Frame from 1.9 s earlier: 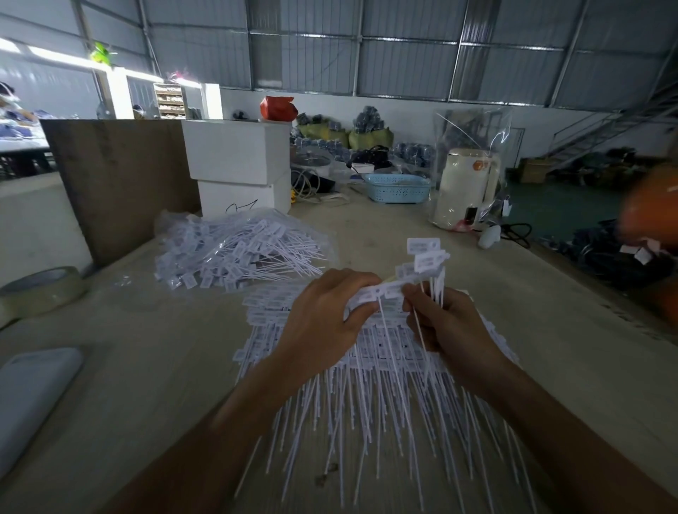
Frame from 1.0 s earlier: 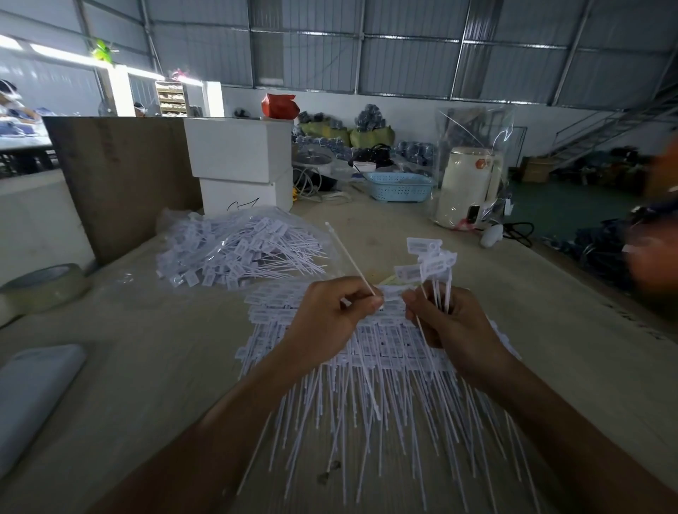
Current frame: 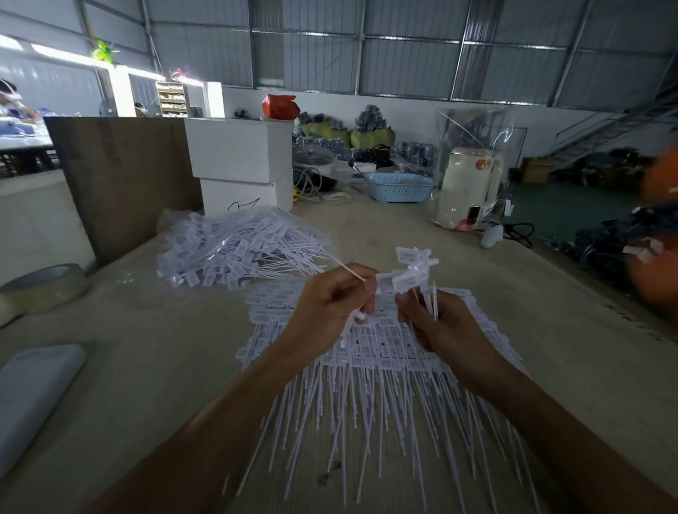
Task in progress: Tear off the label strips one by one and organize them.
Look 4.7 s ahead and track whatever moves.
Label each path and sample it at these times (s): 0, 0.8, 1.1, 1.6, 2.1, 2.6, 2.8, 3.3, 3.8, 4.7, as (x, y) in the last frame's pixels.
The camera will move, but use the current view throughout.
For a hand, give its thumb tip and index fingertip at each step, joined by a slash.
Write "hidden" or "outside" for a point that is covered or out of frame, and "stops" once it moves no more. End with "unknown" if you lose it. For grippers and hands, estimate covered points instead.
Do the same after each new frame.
bunch of white label ties: (417, 276) (438, 267) (427, 275) (441, 267) (441, 270) (438, 272) (436, 272) (434, 277) (419, 280) (400, 297)
left hand: (370, 282)/(379, 286) (382, 302)/(386, 258) (397, 313)/(388, 272) (377, 303)/(381, 278) (376, 292)/(379, 290) (366, 283)/(371, 304) (366, 281)/(373, 298) (346, 269)/(356, 266) (387, 287)/(394, 271) (339, 349)/(357, 233)
right hand: (401, 295)/(407, 323) (423, 277)/(409, 301) (397, 295)/(415, 325) (413, 281)/(425, 309) (412, 283)/(420, 315) (411, 285)/(417, 316) (409, 283)/(414, 315) (415, 284)/(408, 313) (408, 288)/(416, 323) (382, 335)/(376, 305)

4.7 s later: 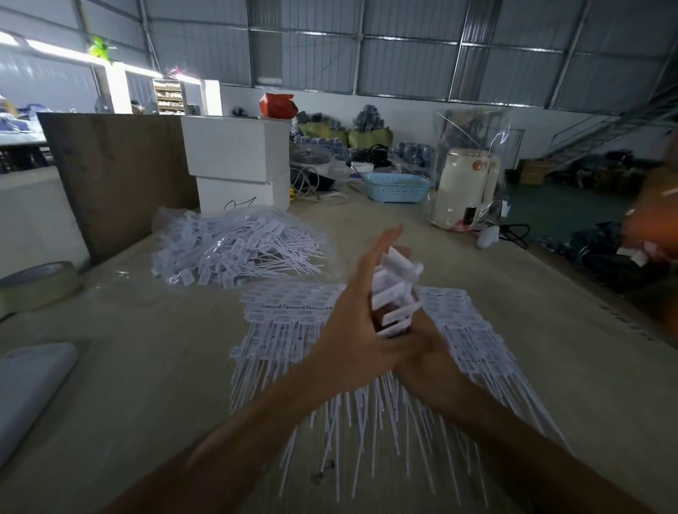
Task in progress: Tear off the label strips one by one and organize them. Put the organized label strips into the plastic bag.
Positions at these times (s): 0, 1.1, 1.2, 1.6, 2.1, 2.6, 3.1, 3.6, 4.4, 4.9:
bunch of white label ties: (395, 296) (332, 266) (330, 266) (338, 280) (359, 256) (261, 280) (226, 254) hidden hidden hidden
clear plastic bag of label ties: (238, 247) (238, 247) (238, 247) (238, 247) (238, 247) (238, 242) (218, 235) (222, 241) (239, 249) (239, 249)
left hand: (332, 347)/(352, 232) (329, 228)/(324, 223) (322, 227)/(323, 231) (318, 239)/(333, 239) (284, 216)/(275, 204) (190, 240)/(194, 248) (196, 233)/(190, 216) (210, 263)/(203, 226) (328, 318)/(331, 307) (328, 307)/(334, 294)
right hand: (377, 334)/(371, 304) (354, 321)/(342, 342) (352, 320)/(341, 340) (343, 334)/(336, 360) (376, 306)/(372, 335) (292, 300)/(290, 314) (236, 264)/(238, 269) (233, 224)/(249, 222) (427, 304)/(421, 302) (432, 318)/(428, 310)

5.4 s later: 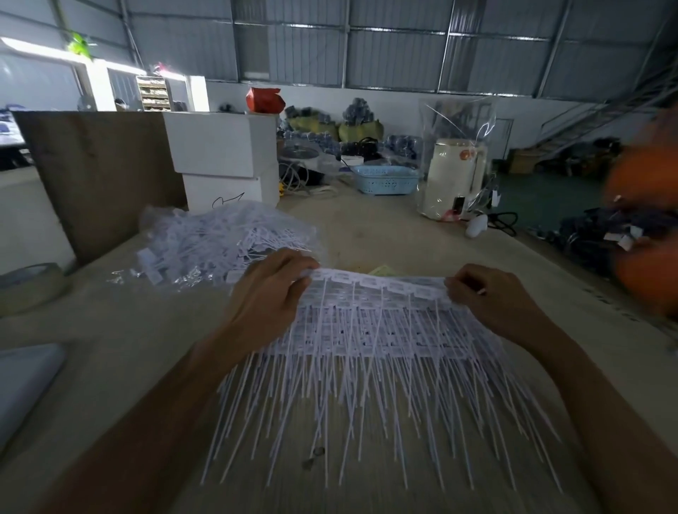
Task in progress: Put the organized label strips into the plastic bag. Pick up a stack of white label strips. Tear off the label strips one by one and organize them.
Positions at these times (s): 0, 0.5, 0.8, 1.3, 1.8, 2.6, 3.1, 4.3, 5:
strip of joined white label ties: (376, 283) (362, 276) (356, 293) (305, 301) (287, 306) (289, 312) (290, 315) (290, 318) (299, 317)
left hand: (305, 274)/(311, 265) (277, 265)/(288, 254) (262, 249)/(270, 247) (401, 318)/(403, 283) (377, 306)/(383, 284) (380, 290)/(378, 281) (379, 284)/(381, 278) (391, 292)/(387, 277) (380, 301)/(389, 273)
right hand: (448, 280)/(454, 297) (441, 283)/(439, 296) (428, 293)/(429, 304) (416, 288)/(419, 298) (405, 303)/(399, 308) (414, 280)/(402, 287) (418, 277)/(400, 275) (419, 277)/(414, 270) (431, 288)/(409, 287)

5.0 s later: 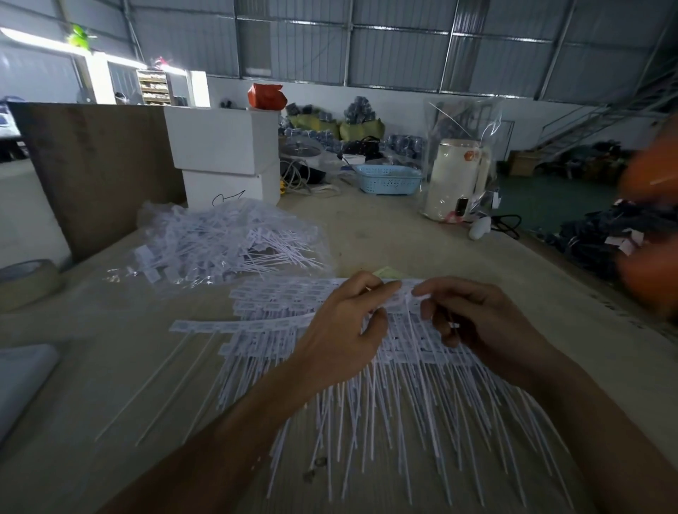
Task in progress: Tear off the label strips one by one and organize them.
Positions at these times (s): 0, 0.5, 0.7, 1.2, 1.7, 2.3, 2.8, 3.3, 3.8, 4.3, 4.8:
strip of joined white label ties: (301, 321) (299, 321) (298, 321) (292, 319) (290, 325) (285, 333) (288, 335) (288, 332) (283, 332) (270, 329) (282, 329)
left hand: (385, 307)/(394, 277) (398, 315)/(403, 270) (373, 310)/(393, 268) (379, 309)/(386, 289) (377, 302)/(385, 292) (376, 303)/(386, 301) (386, 308)/(395, 289) (383, 303)/(390, 291) (374, 297)/(381, 297) (354, 317)/(381, 303) (378, 299)/(387, 280)
right hand: (438, 293)/(416, 293) (403, 303)/(388, 326) (414, 299)/(396, 317) (411, 293)/(392, 316) (407, 299)/(395, 319) (405, 303)/(397, 327) (408, 301)/(395, 313) (410, 297)/(410, 322) (405, 301)/(393, 308) (396, 314)/(384, 343) (423, 291)/(399, 295)

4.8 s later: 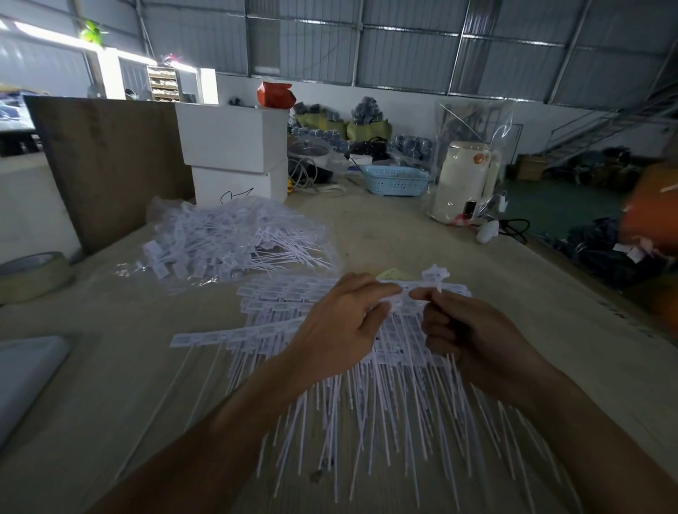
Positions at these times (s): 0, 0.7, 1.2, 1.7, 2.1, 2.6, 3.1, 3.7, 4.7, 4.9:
strip of joined white label ties: (290, 327) (288, 318) (293, 293) (305, 324) (303, 330) (302, 324) (306, 345) (305, 329) (307, 307) (305, 311)
small bunch of white label ties: (436, 282) (426, 296) (426, 293) (429, 286) (432, 281) (435, 288) (413, 301) (483, 273) (429, 284) (426, 284)
left hand: (387, 301)/(396, 282) (400, 311)/(399, 285) (384, 309)/(384, 293) (389, 300)/(387, 302) (379, 300)/(382, 321) (397, 318)/(398, 309) (386, 345)/(399, 340) (380, 311)/(395, 296) (382, 313)/(385, 297) (384, 310)/(381, 306)
right hand: (432, 294)/(408, 297) (414, 305)/(412, 326) (417, 301)/(417, 330) (420, 303)/(417, 328) (415, 307)/(418, 324) (422, 297)/(439, 333) (409, 316)/(422, 348) (471, 281)/(471, 293) (411, 307)/(402, 332) (410, 307)/(402, 335)

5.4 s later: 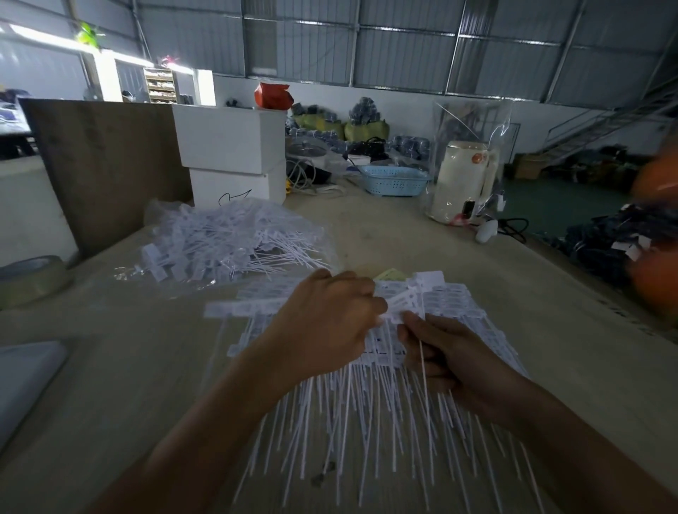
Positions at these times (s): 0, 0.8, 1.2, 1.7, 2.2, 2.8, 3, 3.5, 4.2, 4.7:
strip of joined white label ties: (305, 308) (327, 328) (328, 328) (313, 314) (326, 312) (329, 309) (332, 310) (349, 316) (338, 316) (340, 319)
small bunch of white label ties: (421, 291) (433, 281) (436, 289) (430, 285) (432, 284) (440, 280) (441, 281) (446, 280) (426, 290) (424, 292)
left hand: (380, 316)/(381, 313) (385, 302)/(391, 308) (379, 300)/(398, 298) (400, 308)/(384, 293) (386, 318)/(400, 288) (384, 302)/(388, 293) (388, 297)/(394, 299) (387, 294)/(393, 301) (374, 300)/(395, 287) (401, 321)/(401, 307)
right hand: (406, 313)/(403, 341) (416, 305)/(423, 340) (416, 300)/(425, 341) (416, 305)/(408, 332) (419, 306)/(414, 332) (419, 304)/(420, 335) (420, 304)/(424, 338) (422, 304)/(425, 339) (415, 305)/(415, 336) (403, 317)/(423, 341)

